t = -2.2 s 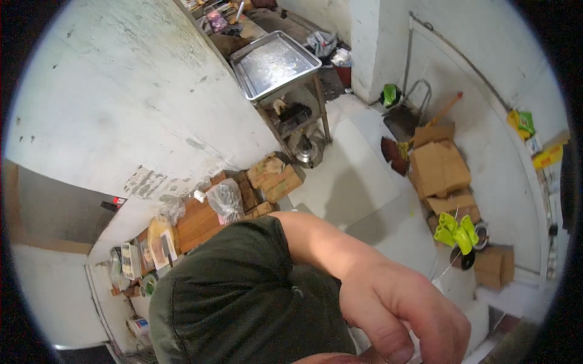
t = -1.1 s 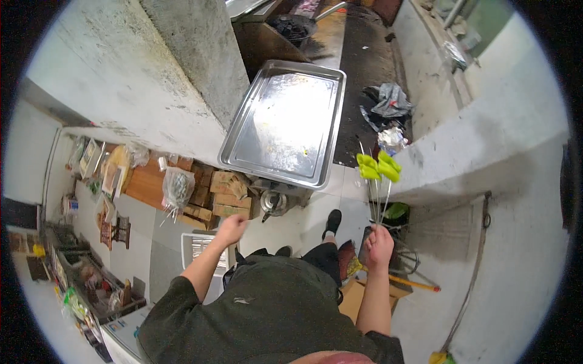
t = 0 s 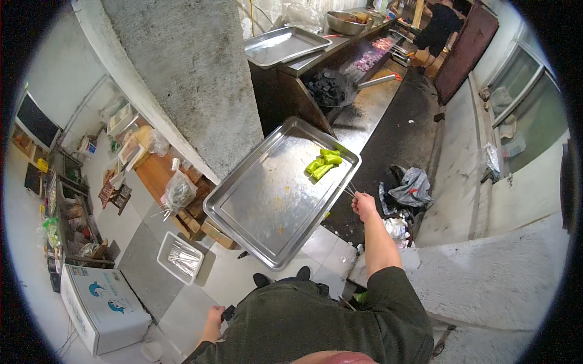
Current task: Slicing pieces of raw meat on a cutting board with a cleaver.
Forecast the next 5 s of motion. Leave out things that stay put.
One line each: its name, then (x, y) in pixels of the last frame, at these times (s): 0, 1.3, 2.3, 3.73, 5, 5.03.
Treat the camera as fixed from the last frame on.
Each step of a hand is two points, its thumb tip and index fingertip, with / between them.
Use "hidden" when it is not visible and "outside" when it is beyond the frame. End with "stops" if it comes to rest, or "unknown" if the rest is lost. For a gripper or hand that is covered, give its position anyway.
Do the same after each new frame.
green pepper skewers: (325, 165) (327, 163) (317, 175) hidden hidden hidden
left hand: (223, 306)/(223, 309) (230, 294)/(231, 296) (240, 357)/(243, 359) (113, 322)/(117, 324) (84, 231)/(85, 232) (84, 223)/(86, 225)
right hand: (354, 192)/(353, 196) (360, 190)/(357, 193) (306, 280)/(309, 280) (117, 261)/(123, 259) (106, 192)/(109, 194) (108, 195)/(111, 196)

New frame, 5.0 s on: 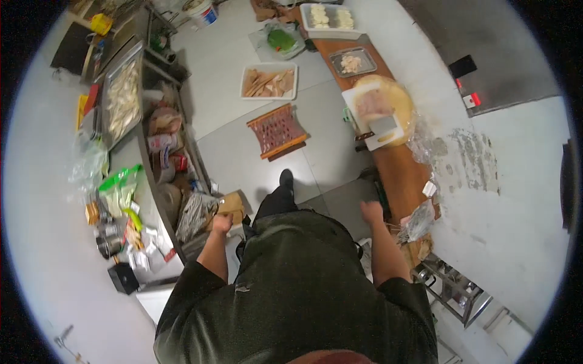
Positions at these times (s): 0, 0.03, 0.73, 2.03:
left hand: (238, 217)/(237, 217) (240, 202)/(240, 203) (274, 121)/(269, 126) (358, 64)/(356, 64)
right hand: (365, 205)/(369, 213) (368, 214)/(374, 220) (388, 195)/(388, 201) (336, 141)/(334, 144)

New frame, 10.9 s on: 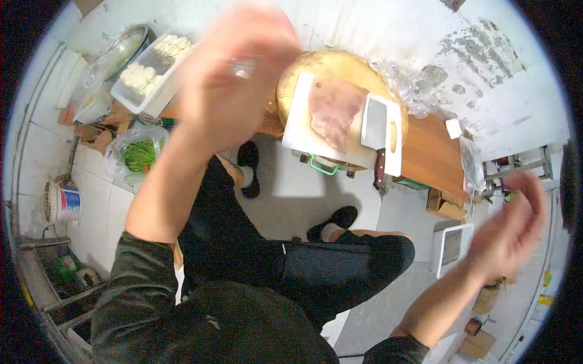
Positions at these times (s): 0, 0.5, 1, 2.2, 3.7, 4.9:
cleaver with dark wooden handle: (375, 129) (375, 128) (382, 132) (367, 129) (361, 115) (403, 131)
slab of raw meat: (335, 111) (335, 111) (338, 109) (335, 106) (334, 99) (331, 112)
left hand: (250, 71)/(264, 68) (317, 141)/(322, 129) (322, 150)/(326, 130) (336, 154)/(342, 142) (333, 133)/(335, 115) (339, 94)/(341, 72)
right hand: (517, 199)/(525, 178) (384, 170)/(399, 164) (384, 169)/(389, 165) (381, 150)/(383, 157) (377, 131)/(381, 143) (408, 160)/(404, 170)

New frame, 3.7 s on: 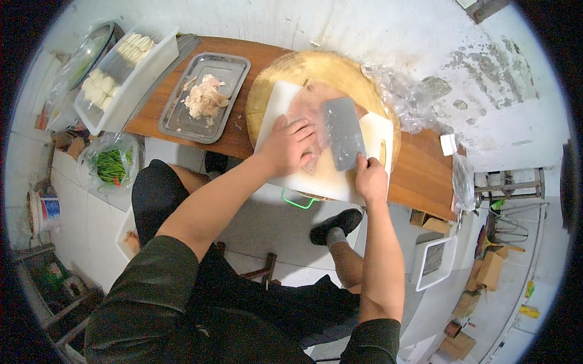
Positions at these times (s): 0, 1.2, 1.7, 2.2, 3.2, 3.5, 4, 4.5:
cleaver with dark wooden handle: (345, 136) (393, 164) (427, 169) (433, 178) (311, 175) (313, 168) (314, 164) (313, 170)
slab of raw meat: (314, 118) (311, 126) (316, 120) (332, 112) (302, 152) (302, 153) (301, 152) (300, 157)
left hand: (310, 156)/(314, 135) (321, 106)/(325, 78) (338, 88)/(331, 82) (311, 94)/(305, 94) (288, 193)/(297, 182) stops
right hand: (362, 155)/(365, 166) (395, 194)/(389, 205) (422, 200)/(414, 212) (419, 209)/(414, 211) (317, 216)/(327, 196) (314, 206)/(328, 188) (316, 199)/(329, 185) (316, 206)/(329, 192)

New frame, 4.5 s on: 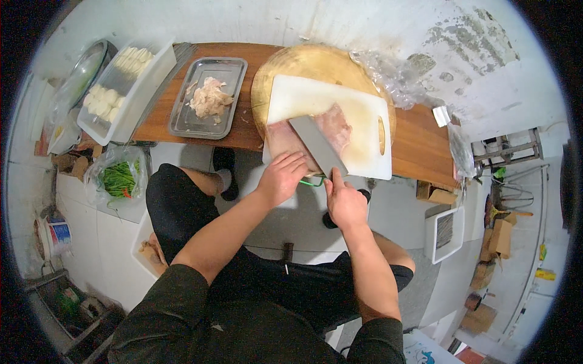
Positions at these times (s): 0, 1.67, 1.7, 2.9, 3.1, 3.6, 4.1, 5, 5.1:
cleaver with dark wooden handle: (320, 149) (321, 143) (320, 140) (318, 143) (322, 135) (319, 158) (320, 150) (315, 144) (316, 151)
left hand: (299, 176)/(305, 166) (305, 178)/(311, 168) (305, 178)/(311, 167) (305, 177)/(308, 167) (306, 177)/(309, 167) (310, 176)/(312, 166) (302, 177)/(306, 169) stops
right hand: (327, 183)/(337, 169) (328, 176)/(336, 167) (328, 173)/(337, 165) (326, 175)/(335, 166) (328, 165)/(336, 159) (328, 193)/(339, 179) (327, 182)/(338, 172) (325, 179)/(334, 167) (328, 186)/(337, 174)

